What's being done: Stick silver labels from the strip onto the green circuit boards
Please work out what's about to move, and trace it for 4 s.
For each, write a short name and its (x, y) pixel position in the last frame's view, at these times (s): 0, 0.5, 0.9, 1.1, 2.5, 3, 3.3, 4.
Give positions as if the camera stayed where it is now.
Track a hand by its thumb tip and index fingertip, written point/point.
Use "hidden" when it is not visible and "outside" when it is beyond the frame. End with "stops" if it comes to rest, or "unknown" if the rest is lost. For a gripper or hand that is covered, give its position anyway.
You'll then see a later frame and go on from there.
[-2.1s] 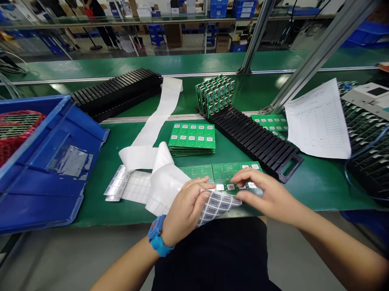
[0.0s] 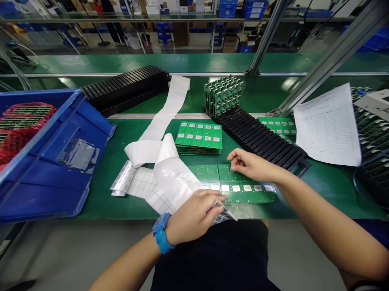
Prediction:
long strip of silver labels on white backing: (175, 179) (175, 181) (172, 179) (173, 182) (158, 177) (161, 178) (160, 178) (80, 174)
small silver label: hidden (217, 192) (224, 171) (224, 167) hidden (213, 171) (213, 171) hidden
small silver label: hidden hidden hidden hidden hidden (192, 197) (191, 198) (200, 171)
left hand: (221, 209)/(225, 210) (213, 198)/(224, 193) (213, 202)/(214, 204) (224, 220)/(217, 219) (183, 200)/(190, 197) (181, 198)/(186, 198) (180, 199)/(183, 200) (6, 202)/(7, 185)
right hand: (232, 167)/(228, 161) (224, 193)/(219, 187) (224, 171)/(225, 173) (225, 167)/(228, 169) (208, 198)/(206, 187) (198, 203)/(191, 198) (196, 198)/(196, 198) (204, 171)/(206, 168)

